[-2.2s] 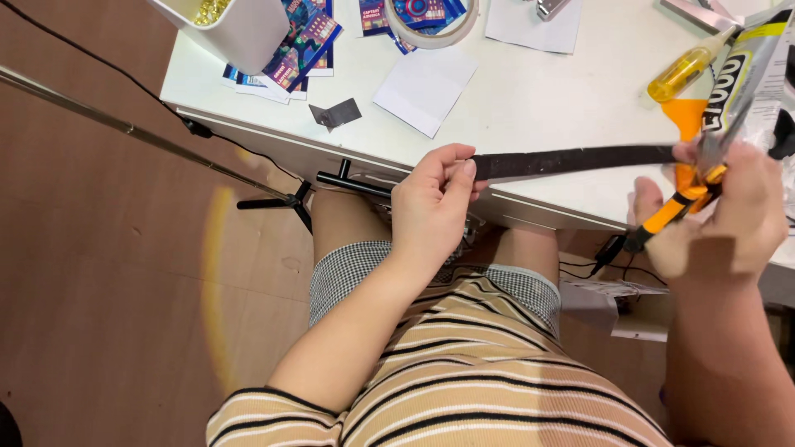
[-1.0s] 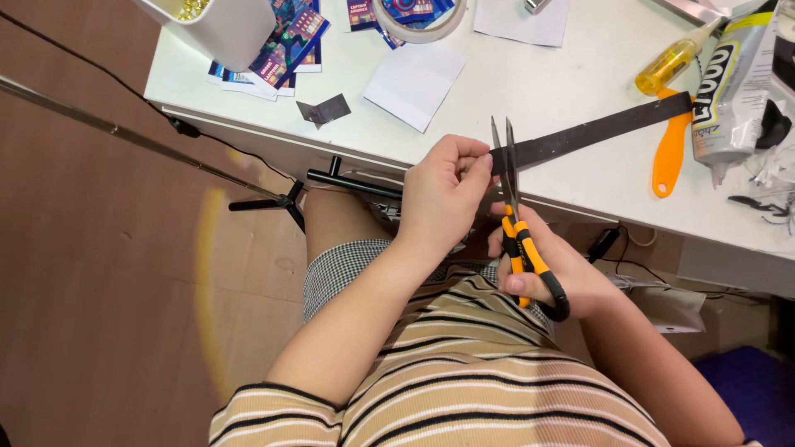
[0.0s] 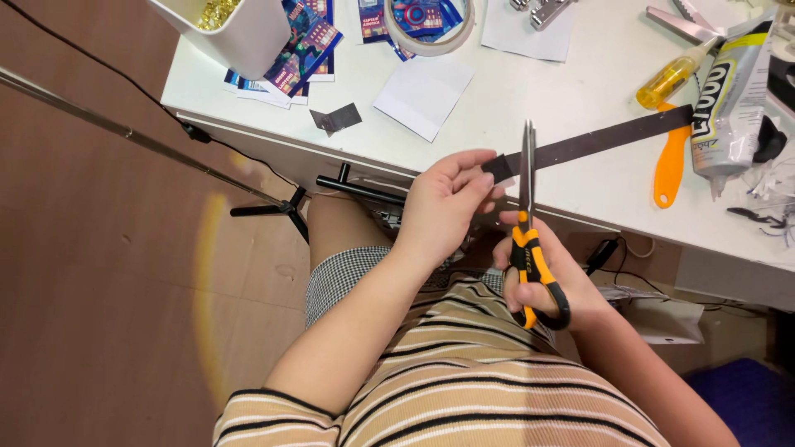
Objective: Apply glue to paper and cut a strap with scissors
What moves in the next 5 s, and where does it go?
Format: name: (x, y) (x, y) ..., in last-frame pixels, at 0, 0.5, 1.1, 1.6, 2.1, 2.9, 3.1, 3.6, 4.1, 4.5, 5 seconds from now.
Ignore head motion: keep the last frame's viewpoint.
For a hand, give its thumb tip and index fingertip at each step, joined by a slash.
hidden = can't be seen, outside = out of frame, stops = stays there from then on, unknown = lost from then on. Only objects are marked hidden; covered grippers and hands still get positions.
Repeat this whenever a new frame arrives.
orange and black scissors: (525, 230) (518, 243) (507, 252) (515, 249) (514, 253) (512, 262) (512, 259) (520, 263) (526, 261) (528, 258) (617, 215)
small black strap piece: hidden (490, 181) (496, 201) (503, 211) (506, 213) (500, 221) (500, 219) (510, 222) (519, 227) (510, 228) (520, 233)
left hand: (490, 177)/(491, 154) (488, 183)/(476, 182) (490, 198)/(486, 186) (503, 217)/(496, 199) (504, 215)/(500, 196) (493, 223)/(491, 206) (493, 220)/(493, 207) (503, 224)/(503, 209) (510, 227)/(508, 215) (509, 232)/(504, 215) (515, 245)/(505, 226)
right hand: (517, 293)/(503, 219) (511, 327)/(492, 227) (498, 343)/(483, 238) (501, 338)/(490, 251) (501, 340)/(492, 253) (519, 359)/(487, 256) (507, 345)/(486, 256) (493, 318)/(488, 253) (499, 299)/(500, 256) (497, 291)/(504, 252) (526, 247)/(588, 201)

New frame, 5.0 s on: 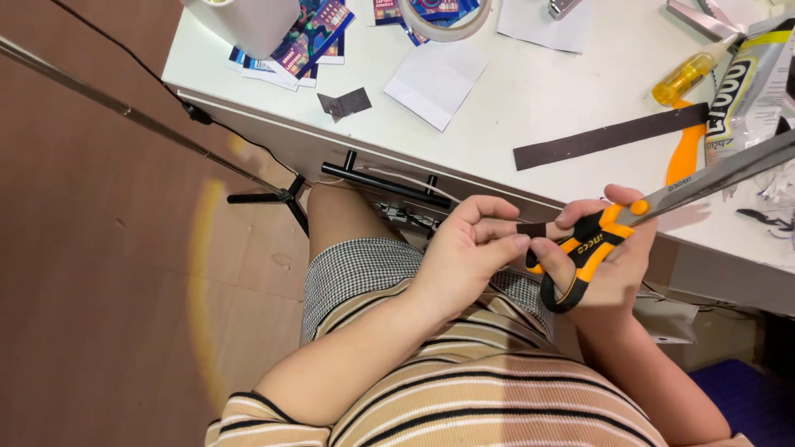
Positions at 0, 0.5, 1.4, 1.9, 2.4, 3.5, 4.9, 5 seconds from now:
orange and black scissors: (634, 214) (596, 192) (628, 198) (618, 233) (589, 247) (576, 245) stops
long black strap: (611, 137) (611, 137) (611, 137) (615, 135) (603, 156) (618, 149) (627, 150) (628, 149)
left hand: (526, 241)/(517, 222) (530, 250)/(519, 253) (465, 205)/(468, 200) (515, 168)/(528, 152) (499, 164)/(514, 162) (551, 170)/(526, 161) (559, 181)/(539, 192) (559, 179)/(538, 190)
right hand: (538, 244)/(605, 199) (533, 235)/(567, 187) (561, 233)/(611, 189) (577, 290)/(626, 204) (575, 299)/(585, 224) (565, 298)/(549, 238) (605, 305)/(554, 244) (606, 303)/(554, 242)

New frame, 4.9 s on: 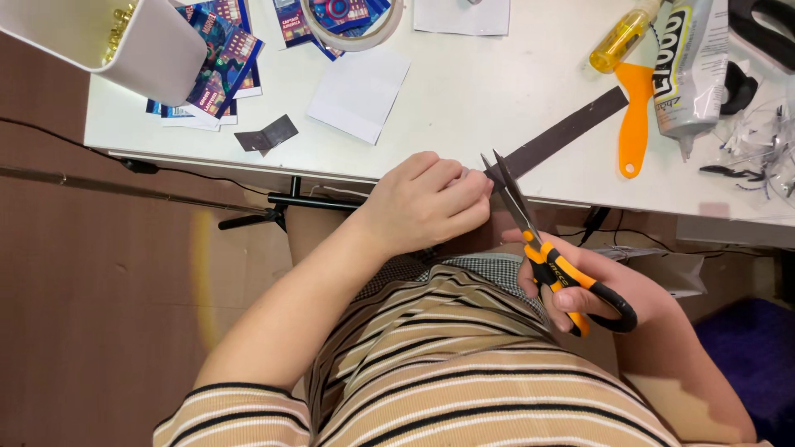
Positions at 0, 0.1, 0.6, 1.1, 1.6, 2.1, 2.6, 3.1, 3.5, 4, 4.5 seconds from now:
orange and black scissors: (533, 242) (533, 240) (531, 241) (526, 243) (524, 243) (555, 220) (512, 292) (507, 294) (512, 291) (516, 289) (524, 299)
small black strap piece: hidden hidden hidden hidden hidden (437, 166) (435, 187) (428, 186) (430, 185) (448, 204) (463, 226)
left hand: (490, 182)/(472, 196) (489, 180)/(471, 195) (488, 179)/(469, 194) (483, 181)/(475, 189) (474, 171)/(480, 177) (447, 168)/(450, 149) (437, 200)/(441, 174) (434, 203)/(445, 169) (434, 199)/(432, 171) (452, 218)/(453, 196) (467, 241)/(461, 230)
right hand: (559, 301)/(510, 239) (561, 297)/(511, 236) (542, 295)/(505, 243) (530, 300)/(500, 245) (521, 299)/(501, 231) (576, 277)/(530, 208) (573, 379)/(483, 277) (573, 377)/(479, 278) (582, 370)/(485, 278) (592, 367)/(486, 275) (560, 376)/(492, 285)

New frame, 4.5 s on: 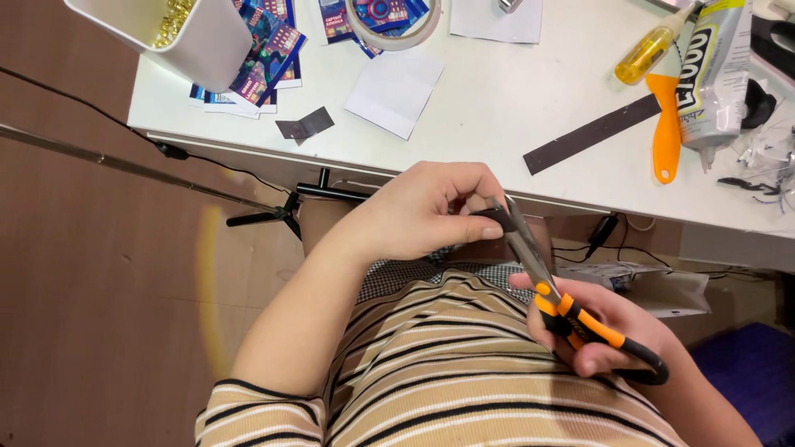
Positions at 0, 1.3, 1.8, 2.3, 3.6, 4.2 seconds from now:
orange and black scissors: (549, 294) (702, 214) (695, 209) (605, 230) (562, 257) (562, 254)
small black strap piece: (496, 219) (610, 183) (623, 181) (580, 167) (566, 201) (572, 203)
left hand: (499, 233)/(493, 222) (619, 186)/(615, 183) (621, 176)/(605, 180) (573, 169)/(565, 163) (557, 202)/(551, 197) (561, 203)/(555, 199)
right hand: (587, 367)/(515, 281) (673, 283)/(677, 190) (640, 249)/(676, 186) (585, 309)/(585, 203) (530, 301)/(535, 258) (525, 289)/(538, 261)

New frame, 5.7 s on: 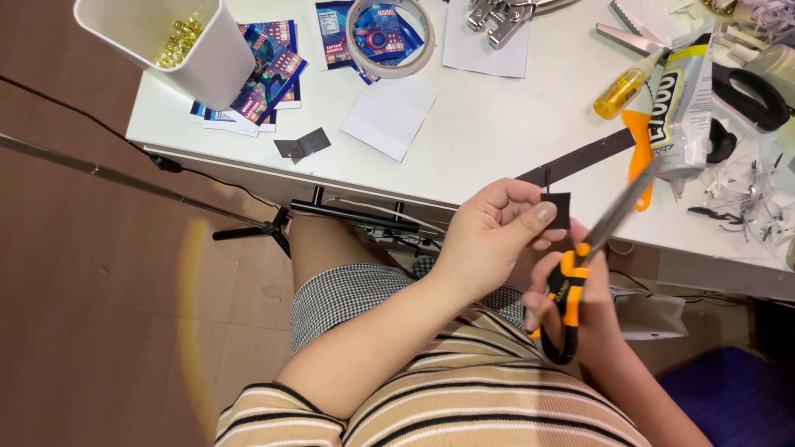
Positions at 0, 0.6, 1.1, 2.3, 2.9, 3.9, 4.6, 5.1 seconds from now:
orange and black scissors: (580, 256) (652, 217) (563, 239) (529, 274) (532, 272) (535, 283) (542, 276) (581, 245)
small black strap piece: (555, 210) (550, 252) (513, 218) (531, 228) (539, 227) (538, 254) (549, 252) (524, 208)
left hand: (550, 208)/(547, 201) (537, 253)/(536, 239) (507, 227)/(501, 218) (519, 237)/(520, 224) (528, 237)/(526, 222) (535, 243)/(533, 240) (547, 235)/(546, 233) (520, 192)/(520, 186)
right hand: (527, 292)/(565, 228) (567, 258)/(633, 193) (538, 329)/(550, 211) (501, 337)/(500, 313) (503, 313)/(501, 293) (502, 326)/(509, 336) (505, 308)/(512, 313) (528, 280)/(557, 230)

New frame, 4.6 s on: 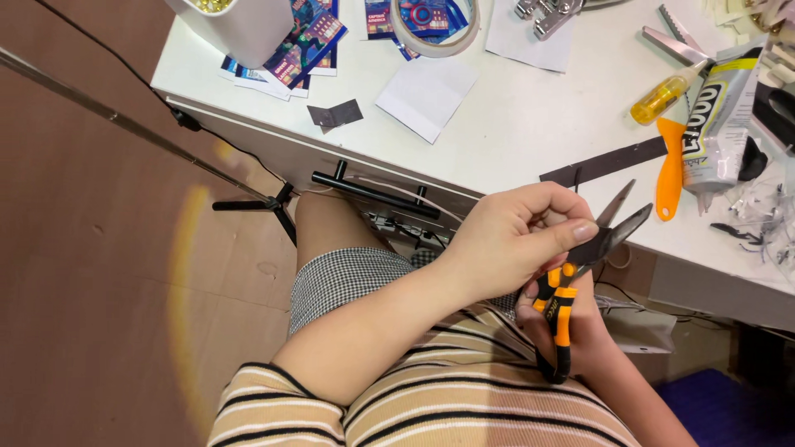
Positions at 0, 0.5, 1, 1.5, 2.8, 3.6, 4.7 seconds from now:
orange and black scissors: (566, 273) (611, 246) (604, 239) (598, 237) (518, 313) (548, 295) (605, 233)
small black strap piece: (589, 246) (564, 200) (526, 170) (494, 146) stops
folded black strap piece: (335, 115) (335, 115) (335, 115) (335, 115) (462, 197) (504, 218) (528, 242)
left hand: (588, 229)/(586, 228) (562, 184)/(561, 179) (487, 125)/(486, 140) (293, 139)/(329, 100) (445, 170)/(450, 181) (500, 225)/(498, 201) (519, 238)/(516, 222)
right hand: (525, 301)/(532, 307) (551, 276)/(586, 229) (545, 272)/(580, 226) (541, 273)/(577, 225) (553, 397)/(482, 299) (605, 371)/(510, 287) (541, 282)/(576, 211)

